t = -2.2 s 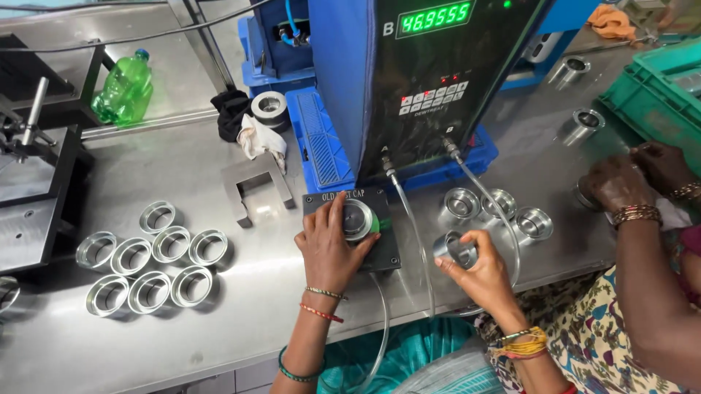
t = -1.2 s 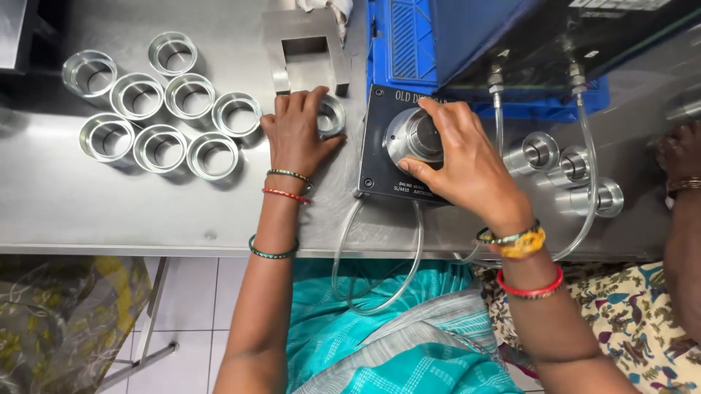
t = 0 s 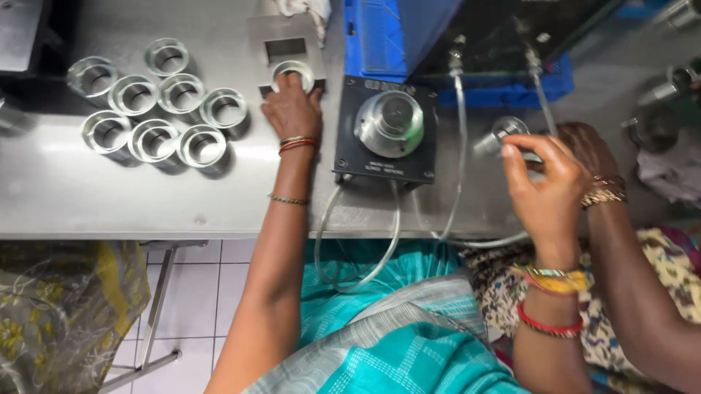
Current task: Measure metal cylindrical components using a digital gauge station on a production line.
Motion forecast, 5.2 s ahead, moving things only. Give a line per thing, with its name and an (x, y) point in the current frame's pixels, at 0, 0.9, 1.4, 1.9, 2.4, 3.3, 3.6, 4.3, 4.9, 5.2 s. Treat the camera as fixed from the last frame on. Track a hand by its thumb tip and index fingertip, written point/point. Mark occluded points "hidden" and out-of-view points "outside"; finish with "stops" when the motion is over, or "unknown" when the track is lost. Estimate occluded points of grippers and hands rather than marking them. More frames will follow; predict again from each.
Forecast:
steel cylindrical cap: (292, 78) (155, 163) stops
steel cylindrical cap: (394, 116) (394, 116) (392, 120) (334, 42) (296, 119) (284, 71) (291, 143) (221, 165) (180, 134) (188, 127)
steel cylindrical cap: (506, 135) (464, 181) (509, 163) (416, 98) (386, 120) (393, 120) stops
steel cylindrical cap: hidden (516, 153) (516, 153) (516, 153) (516, 153) (516, 153) (516, 153) (516, 153) (516, 153) (488, 171)
steel cylindrical cap: (106, 131) (106, 131) (106, 131) (106, 131) (106, 131) (106, 131) (106, 131) (43, 127) (33, 120) (28, 117)
steel cylindrical cap: (153, 141) (153, 141) (153, 141) (153, 141) (153, 141) (153, 141) (153, 141) (87, 145) (66, 145) (55, 144)
steel cylindrical cap: (202, 146) (202, 146) (202, 146) (202, 146) (202, 146) (202, 146) (202, 146) (129, 154) (113, 154) (105, 154)
steel cylindrical cap: (223, 108) (223, 108) (223, 108) (223, 108) (223, 108) (223, 108) (223, 108) (202, 127) (150, 105) (148, 105)
steel cylindrical cap: (133, 95) (133, 95) (133, 95) (133, 95) (133, 95) (133, 95) (133, 95) (134, 99) (118, 92) (105, 86)
left hand: (320, 95)/(298, 86) (418, 127)/(383, 77) (411, 153)/(388, 80) (366, 83)/(328, 1) (312, 145)/(297, 106) (287, 90)/(293, 84) (283, 131)/(262, 113) (205, 156)/(193, 128) (166, 123)/(149, 123) (270, 108)/(268, 89)
right hand: (509, 145)/(511, 139) (445, 191)/(481, 154) (486, 170)/(512, 139) (391, 117)/(424, 65) (371, 152)/(397, 87) (447, 162)/(456, 146) (473, 175)/(483, 162) (480, 178)/(486, 167) (502, 176)/(496, 168) (469, 186)/(489, 167)

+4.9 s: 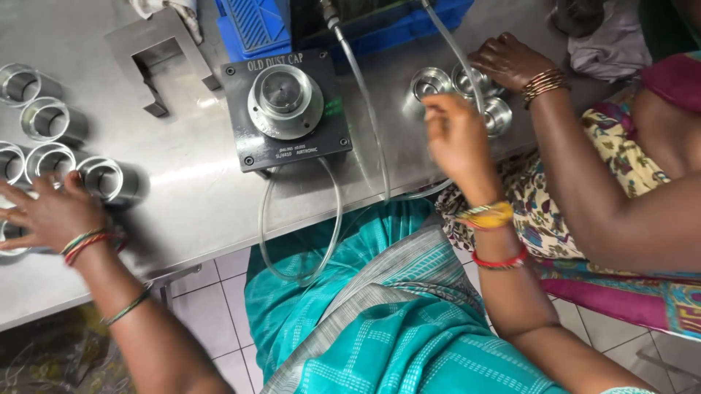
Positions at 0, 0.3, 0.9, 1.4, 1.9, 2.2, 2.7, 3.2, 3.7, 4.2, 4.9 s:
steel cylindrical cap: (101, 180) (78, 180) stops
steel cylindrical cap: (282, 91) (282, 91) (292, 90) (255, 34) (203, 125) (184, 103) (169, 71) (186, 167) (123, 204) stops
steel cylindrical cap: (432, 85) (416, 109) (419, 116) (357, 66) (282, 100) (286, 88) (286, 88) (286, 88) (286, 88) (298, 90) (176, 74)
steel cylindrical cap: (471, 77) (471, 77) (471, 77) (471, 77) (471, 77) (471, 77) (471, 77) (467, 69) (425, 114) (436, 90) (301, 81)
steel cylindrical cap: (50, 163) (26, 172) stops
steel cylindrical cap: (5, 164) outside stops
left hand: (83, 174)/(67, 179) (168, 124)/(154, 105) (332, 116)/(272, 49) (312, 81)/outside (242, 144)/(196, 103) (214, 133)/(196, 113) (184, 98)/(188, 82) (218, 168)/(182, 165) (332, 113)/(259, 48) (334, 126)/(280, 35) (229, 99)/(158, 36)
right hand: (433, 108)/(426, 102) (406, 129)/(417, 104) (399, 127)/(424, 93) (343, 92)/(355, 33) (279, 131)/(279, 63) (305, 116)/(318, 45) (360, 120)/(366, 86) (434, 104)/(450, 68) (404, 135)/(427, 87) (418, 95)/(439, 67) (289, 110)/(294, 40)

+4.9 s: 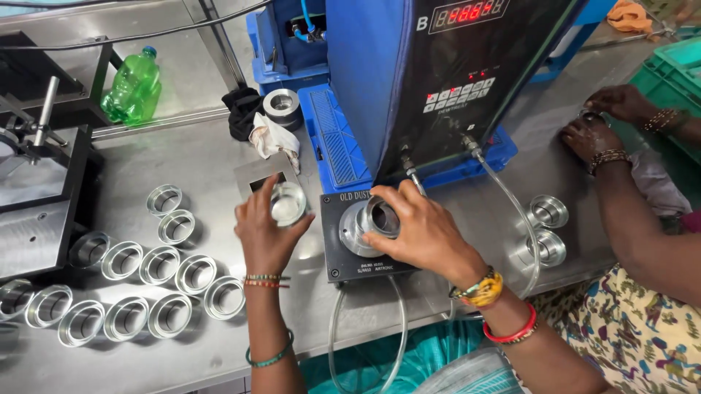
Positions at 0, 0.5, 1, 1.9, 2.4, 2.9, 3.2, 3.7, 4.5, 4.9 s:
steel cylindrical cap: (286, 204) (284, 231) (263, 205) (266, 202) (265, 242) (221, 251) stops
steel cylindrical cap: (379, 217) (356, 223) (360, 224) (360, 224) (360, 224) (360, 224) (368, 223) (368, 225) (282, 239) (267, 217)
steel cylindrical cap: (545, 248) (545, 248) (545, 248) (545, 248) (545, 248) (509, 250) (462, 252) (457, 242) (348, 232) (359, 225)
left hand: (313, 221)/(277, 177) (308, 248)/(282, 210) (272, 226)/(278, 209) (292, 216)/(271, 204) (282, 244)/(258, 245) (308, 224)/(291, 205) (382, 247)/(370, 195) (388, 250)/(356, 192) (300, 258)/(275, 225) (279, 236)/(278, 225)
right hand: (366, 236)/(376, 189) (344, 248)/(351, 201) (373, 250)/(378, 216) (434, 246)/(439, 224) (461, 250)/(470, 223) (469, 271)/(493, 235) (452, 262)/(472, 224) (444, 248)/(463, 223) (342, 257)/(342, 211) (373, 252)/(373, 213)

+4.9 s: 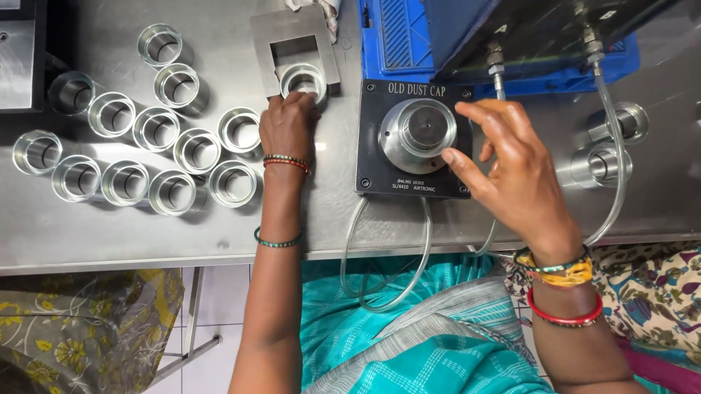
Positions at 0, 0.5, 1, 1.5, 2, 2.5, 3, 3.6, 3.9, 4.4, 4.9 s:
steel cylindrical cap: (302, 84) (298, 55) (283, 145) (241, 141) stops
steel cylindrical cap: (425, 127) (425, 127) (425, 127) (425, 127) (434, 108) (449, 80) (298, 107) (295, 64) (294, 56) (295, 134) (257, 169)
steel cylindrical cap: (603, 165) (603, 165) (625, 152) (586, 158) (517, 171) (543, 145) (410, 111) (418, 119) (427, 113) stops
left hand: (313, 112)/(314, 98) (312, 83)/(308, 74) (311, 149)/(265, 130) (395, 118)/(361, 80) (455, 138)/(451, 69) (462, 130)/(466, 15) (320, 131)/(290, 76) (303, 93)/(308, 81) (301, 87)/(306, 67) (318, 148)/(288, 136) (295, 172)/(250, 132)
right hand: (443, 158)/(460, 104) (472, 183)/(478, 154) (565, 159)/(601, 131) (556, 171)/(597, 163) (500, 182)/(546, 138) (526, 150)/(555, 120) (391, 138)/(412, 76) (422, 155)/(442, 109) (444, 163)/(460, 129) (500, 174)/(509, 153) (556, 135)/(608, 112)

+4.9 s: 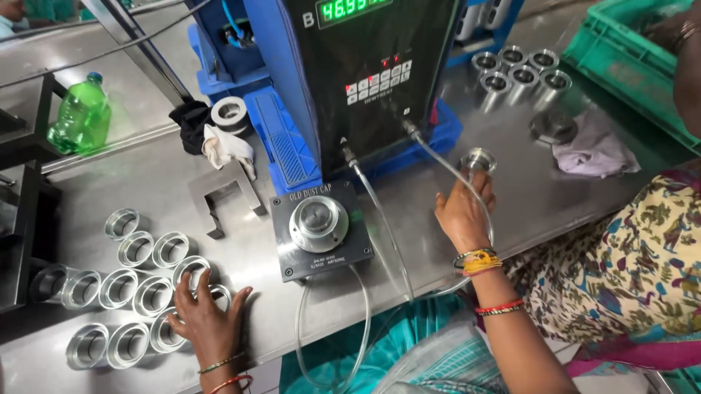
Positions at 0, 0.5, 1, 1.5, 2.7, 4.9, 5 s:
steel cylindrical cap: (215, 300) (185, 314) stops
steel cylindrical cap: (318, 217) (318, 217) (322, 212) (226, 211) (228, 203) (212, 287) (212, 287)
steel cylindrical cap: (478, 164) (439, 201) (424, 211) (317, 215) (311, 217) (243, 217) (255, 229)
left hand: (251, 292)/(206, 273) (344, 238)/(298, 185) (344, 228)/(298, 181) (268, 212)/(217, 186) (245, 217)/(243, 214) (139, 221)/(117, 206) (30, 230)/(20, 216)
right hand: (437, 196)/(461, 170) (424, 217)/(442, 202) (406, 219)/(426, 202) (307, 237)/(311, 193) (363, 233)/(368, 209) (418, 260)/(423, 259) (418, 262)/(422, 262)

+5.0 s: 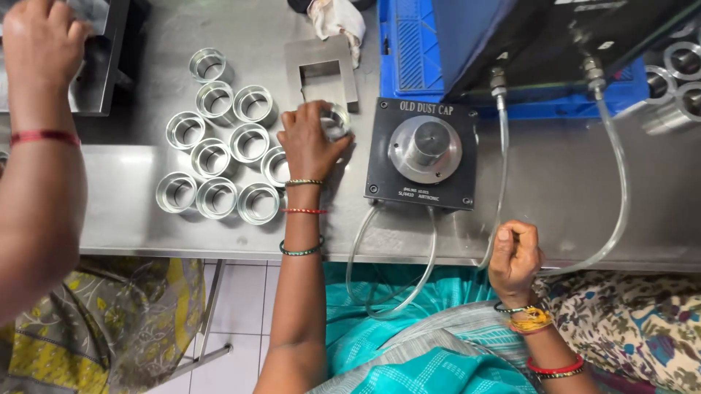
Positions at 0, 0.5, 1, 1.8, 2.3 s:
steel cylindrical cap: (217, 198) (217, 198) (217, 198) (232, 195) (191, 173)
steel cylindrical cap: (250, 142) (250, 142) (250, 142) (255, 137) (214, 121)
steel cylindrical cap: (259, 204) (259, 204) (259, 204) (300, 194) (257, 165)
steel cylindrical cap: (278, 166) (278, 166) (278, 166) (276, 160) (244, 129)
steel cylindrical cap: (331, 120) (320, 96) (323, 94) (295, 194) (258, 165)
left hand: (112, 33)/(103, 12) (323, 119)/(329, 114) (322, 117)/(327, 117) (291, 184)/(261, 153) (257, 158)/(234, 127)
right hand: (503, 229)/(505, 229) (495, 235)/(488, 232) (490, 229)/(483, 227) (493, 219)/(489, 220) (491, 220)/(484, 222)

